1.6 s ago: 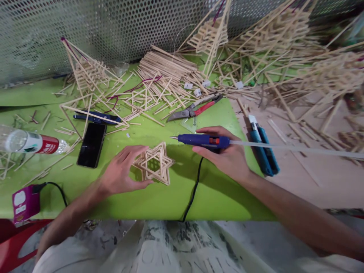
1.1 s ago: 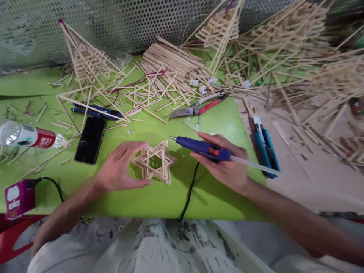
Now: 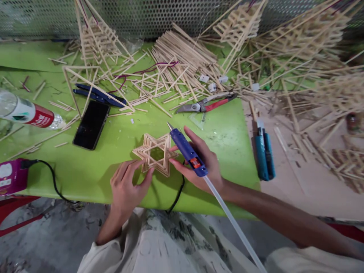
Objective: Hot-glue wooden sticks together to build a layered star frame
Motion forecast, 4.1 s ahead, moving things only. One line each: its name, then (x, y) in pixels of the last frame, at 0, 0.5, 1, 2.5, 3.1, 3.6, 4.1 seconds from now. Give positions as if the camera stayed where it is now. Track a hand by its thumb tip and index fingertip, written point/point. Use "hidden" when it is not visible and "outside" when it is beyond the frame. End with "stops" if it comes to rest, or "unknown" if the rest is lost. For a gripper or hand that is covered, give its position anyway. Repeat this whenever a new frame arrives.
blue hot glue gun: (188, 152) (188, 153) (188, 153) (191, 151) (233, 144) (241, 147) (239, 149)
layered wooden star frame: (156, 154) (156, 154) (156, 154) (156, 153) (161, 151) (165, 150) (166, 151)
small wooden stick triangle: (156, 154) (158, 153) (158, 153) (158, 152) (163, 150) stops
left hand: (149, 168)/(146, 163) (149, 168)/(149, 166) (150, 168)/(149, 167) (154, 171)/(139, 150) (156, 171)/(142, 146) (160, 174)/(144, 145) (164, 175)/(145, 147)
right hand: (171, 160)/(184, 125) (171, 160)/(181, 128) (171, 159)/(180, 129) (173, 158)/(184, 126) (200, 150)/(220, 122) (210, 152)/(223, 129) (210, 154)/(226, 126)

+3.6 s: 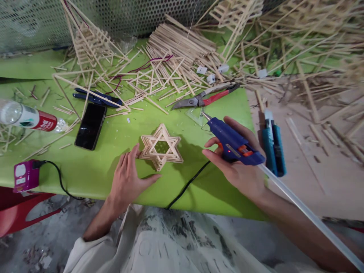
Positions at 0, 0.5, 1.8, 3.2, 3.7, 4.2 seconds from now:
blue hot glue gun: (235, 143) (233, 145) (227, 145) (226, 144) (225, 144) (210, 135)
left hand: (158, 172)/(139, 144) (161, 172)/(139, 146) (148, 162)/(146, 130) (153, 169)/(153, 122) (159, 171)/(154, 124) (153, 154)/(153, 142)
right hand: (203, 148)/(216, 124) (203, 151)/(219, 121) (204, 149)/(215, 121) (203, 148)/(215, 121) (201, 151)/(214, 121) (185, 144)/(199, 113)

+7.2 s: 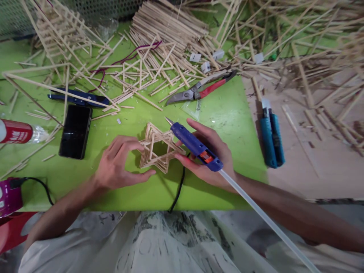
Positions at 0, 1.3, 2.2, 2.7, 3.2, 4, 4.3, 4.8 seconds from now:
blue hot glue gun: (196, 146) (228, 165) (227, 168) (230, 180) (214, 187) (207, 184) stops
left hand: (153, 167)/(145, 149) (148, 161)/(164, 155) (148, 162)/(163, 156) (148, 161)/(163, 156) (149, 162)/(163, 156) stops
right hand: (175, 156)/(186, 120) (204, 165)/(214, 144) (202, 167)/(211, 148) (201, 184)/(212, 167) (197, 187)/(207, 173) (197, 188)/(200, 170) (197, 188)/(200, 173) (196, 188)/(199, 174)

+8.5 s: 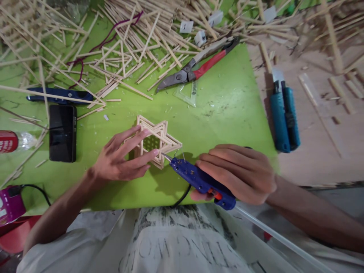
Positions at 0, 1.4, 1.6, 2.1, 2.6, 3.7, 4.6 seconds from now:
blue hot glue gun: (203, 183) (202, 180) (204, 180) (202, 188) (208, 185) (244, 202) (227, 159)
right hand: (191, 184)/(196, 168) (191, 185)/(196, 166) (193, 188)/(196, 168) (188, 196)/(193, 171) (193, 195)/(200, 175) (244, 235)/(213, 177) (225, 178)/(208, 154)

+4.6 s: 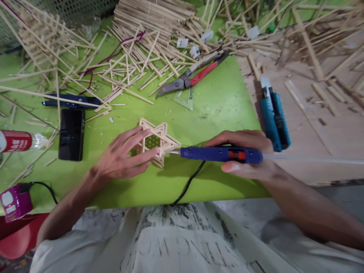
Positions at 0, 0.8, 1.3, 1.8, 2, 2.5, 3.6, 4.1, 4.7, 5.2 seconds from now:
blue hot glue gun: (221, 155) (226, 153) (227, 157) (213, 165) (197, 159) (191, 153) (188, 152) (196, 164) (225, 187) (226, 187)
left hand: (145, 158)/(156, 151) (144, 157)/(158, 151) (145, 157)/(157, 150) (147, 158)/(140, 146) (146, 158)/(140, 154) (146, 157)/(141, 157) (147, 157)/(142, 157) (140, 162)/(138, 127) (158, 173)/(132, 126) (142, 159)/(137, 122)
right hand: (218, 169)/(205, 151) (225, 172)/(203, 145) (197, 162)/(205, 151) (192, 162)/(199, 157) (179, 158)/(186, 154) (174, 154)/(178, 149) (171, 154)/(176, 147) (175, 164)/(181, 157) (198, 175)/(198, 174) (200, 176)/(201, 175)

